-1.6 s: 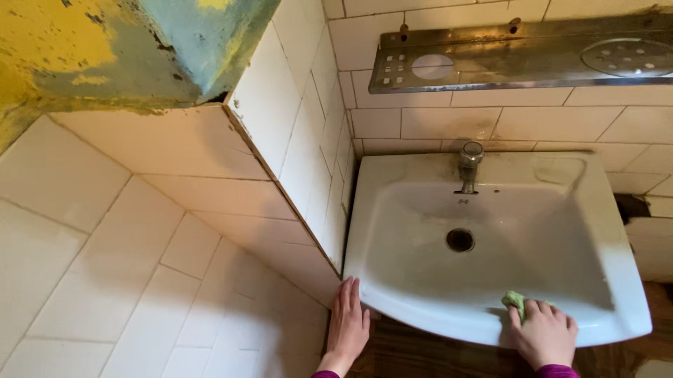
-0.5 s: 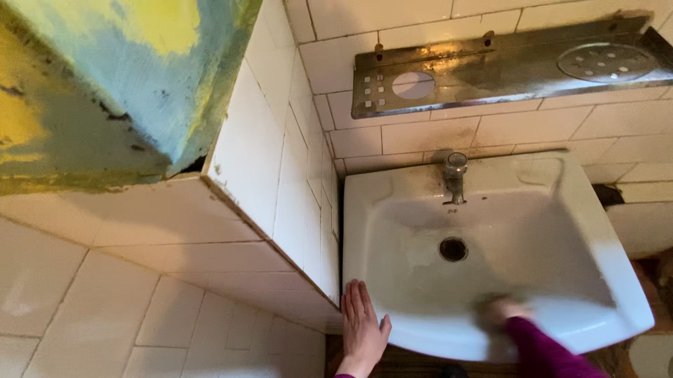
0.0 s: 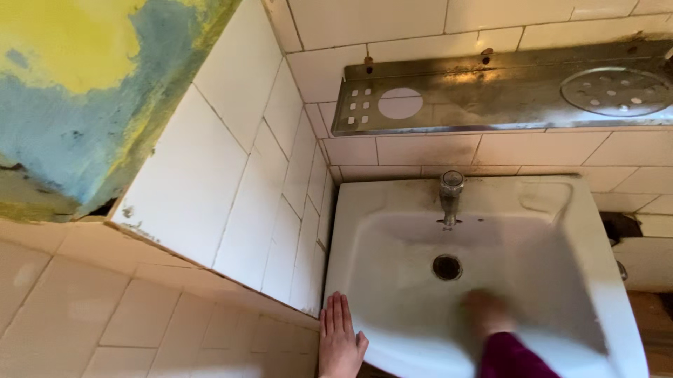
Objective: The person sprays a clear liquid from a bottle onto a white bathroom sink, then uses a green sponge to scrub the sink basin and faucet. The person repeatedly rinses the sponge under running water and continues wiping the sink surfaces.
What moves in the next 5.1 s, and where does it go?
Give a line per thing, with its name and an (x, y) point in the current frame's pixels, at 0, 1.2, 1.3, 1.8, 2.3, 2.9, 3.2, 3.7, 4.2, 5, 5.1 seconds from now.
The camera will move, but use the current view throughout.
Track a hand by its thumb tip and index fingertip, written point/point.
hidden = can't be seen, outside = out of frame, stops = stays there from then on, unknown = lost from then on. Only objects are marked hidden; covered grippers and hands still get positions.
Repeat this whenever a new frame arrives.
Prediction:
green sponge cloth: (470, 305) (356, 216) (348, 250) (392, 184) (364, 223) (485, 227) (495, 234) (491, 232) (387, 267) (375, 302) (374, 322)
left hand: (361, 333)/(341, 297) (376, 328)/(350, 297) (368, 316)/(348, 287) (365, 300)/(350, 273) (360, 304)/(357, 275) (352, 295)/(350, 274) (355, 297)/(352, 273) (349, 299)/(346, 274) (358, 300)/(352, 274) (353, 300)/(342, 272) (349, 298)/(339, 269)
right hand: (467, 311)/(467, 301) (357, 230)/(354, 213) (351, 267)/(341, 249) (397, 195)/(385, 183) (371, 238)/(357, 218) (502, 250)/(472, 234) (465, 253)/(461, 232) (453, 279)/(447, 260) (383, 288)/(389, 270) (377, 325)/(379, 309) (377, 336)/(377, 323)

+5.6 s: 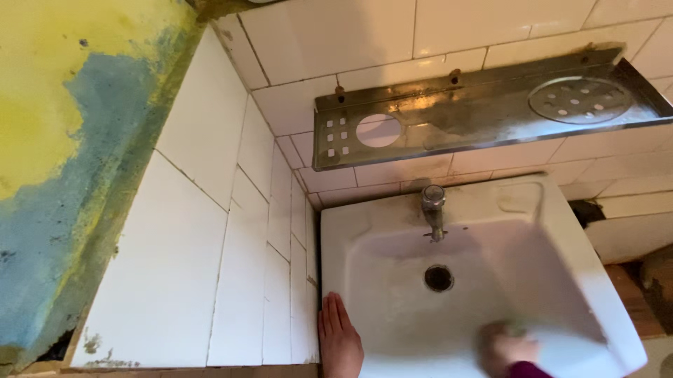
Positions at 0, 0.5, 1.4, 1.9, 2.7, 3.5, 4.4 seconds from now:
green sponge cloth: (507, 331) (482, 356) (578, 302) (562, 243) (594, 298) (474, 191) (558, 196)
left hand: (349, 330)/(334, 298) (346, 326)/(332, 296) (345, 326)/(330, 296) (344, 329)/(328, 296) (339, 336)/(330, 300) (343, 329)/(334, 298) (333, 318)/(331, 296)
right hand: (482, 339)/(476, 326) (476, 363)/(471, 357) (582, 331)/(560, 308) (558, 264)/(544, 242) (582, 321)/(570, 295) (480, 204)/(473, 197) (559, 197)/(556, 199)

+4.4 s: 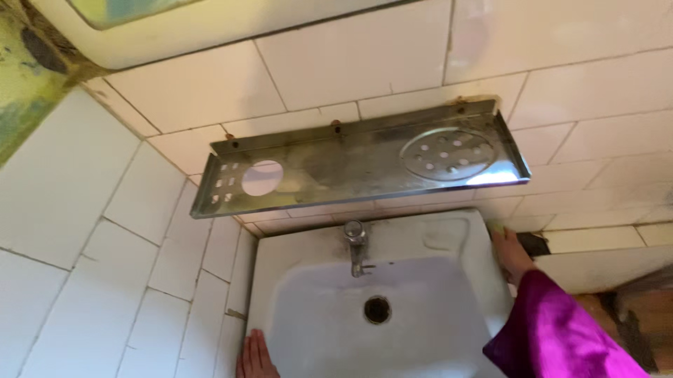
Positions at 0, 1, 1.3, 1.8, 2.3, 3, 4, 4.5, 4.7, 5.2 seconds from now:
green sponge cloth: (498, 229) (536, 358) (530, 324) outside outside outside outside outside outside (437, 376)
left hand: (259, 351)/(258, 329) (266, 365)/(253, 331) (259, 376)/(255, 335) outside/(256, 369) outside/(260, 376) outside/(267, 377) outside outside outside outside
right hand: (496, 231)/(500, 230) (538, 345)/(547, 337) (532, 335)/(543, 327) outside outside outside outside outside outside outside/(434, 363)

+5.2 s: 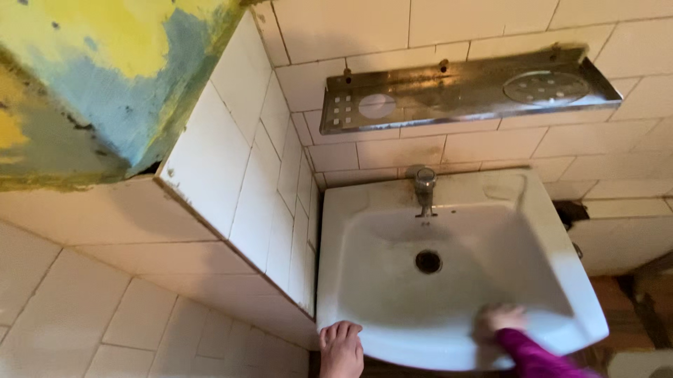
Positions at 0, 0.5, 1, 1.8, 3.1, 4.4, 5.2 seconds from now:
green sponge cloth: (490, 315) (442, 302) (366, 308) (355, 215) (479, 277) (427, 282) (436, 260)
left hand: (358, 343)/(359, 330) (368, 322)/(363, 314) (358, 313)/(344, 297) (365, 288)/(360, 270) (359, 269)/(348, 252) (421, 270)/(415, 272) (430, 256)/(432, 259)
right hand: (477, 324)/(485, 306) (435, 309)/(433, 301) (373, 294)/(381, 280) (368, 222)/(360, 214) (473, 298)/(468, 280) (425, 260)/(426, 262) (432, 200)/(426, 194)

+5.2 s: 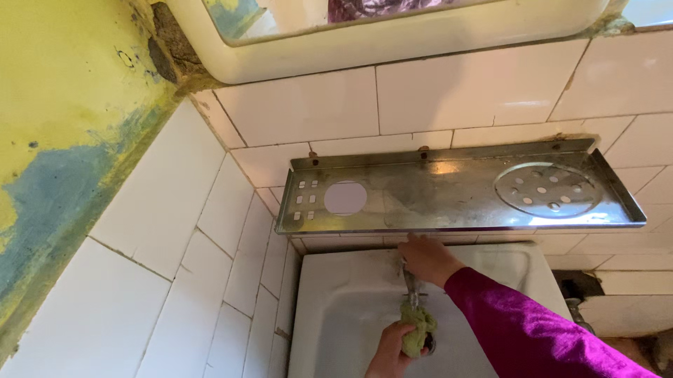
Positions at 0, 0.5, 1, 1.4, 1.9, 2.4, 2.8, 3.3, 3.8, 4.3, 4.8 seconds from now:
green sponge cloth: (417, 328) (420, 330) (411, 333) (416, 325) (421, 334) (410, 330) (413, 329) (414, 331) (406, 345) (394, 339) (393, 336)
left hand: (410, 324)/(413, 324) (410, 318)/(419, 324) (400, 312)/(414, 334) (406, 306)/(409, 326) (410, 311)/(422, 328) (399, 305)/(413, 309) (407, 306)/(415, 313) (416, 316)/(418, 315) (399, 317)/(409, 333) (389, 313)/(398, 321) (385, 318)/(395, 318)
right hand: (412, 269)/(407, 261) (420, 282)/(420, 282) (406, 324)/(409, 315) (411, 322)/(409, 311) (421, 322)/(420, 304) (430, 272)/(427, 256) (406, 263)/(402, 246) (397, 255)/(413, 252) (398, 248)/(410, 249) (402, 264)/(405, 238) (431, 315)/(420, 279)

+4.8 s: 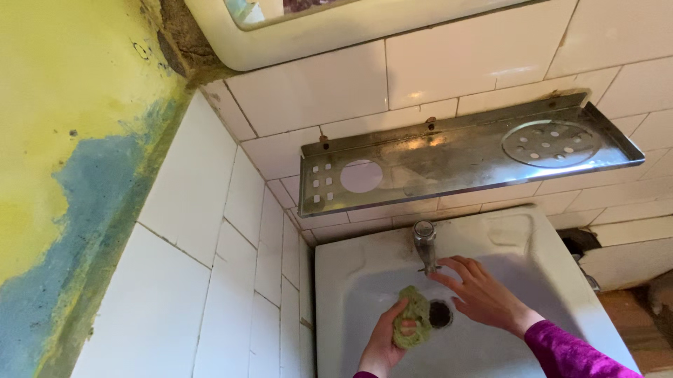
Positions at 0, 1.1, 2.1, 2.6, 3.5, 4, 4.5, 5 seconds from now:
green sponge cloth: (412, 317) (422, 324) (451, 321) (476, 300) (470, 224) (525, 248) (555, 247) (562, 274)
left hand: (402, 300)/(411, 300) (411, 304)/(418, 302) (441, 323)/(443, 311) (461, 286)/(459, 289) (458, 292)/(448, 285) (428, 301)/(426, 299) (407, 324)/(406, 320) (411, 370)/(409, 362)
right hand: (448, 290)/(433, 256) (443, 347)/(409, 297) (448, 329)/(453, 328) (493, 293)/(474, 292) (465, 239)/(473, 232) (542, 272)/(535, 252) (561, 253)/(562, 260) (568, 302)/(576, 285)

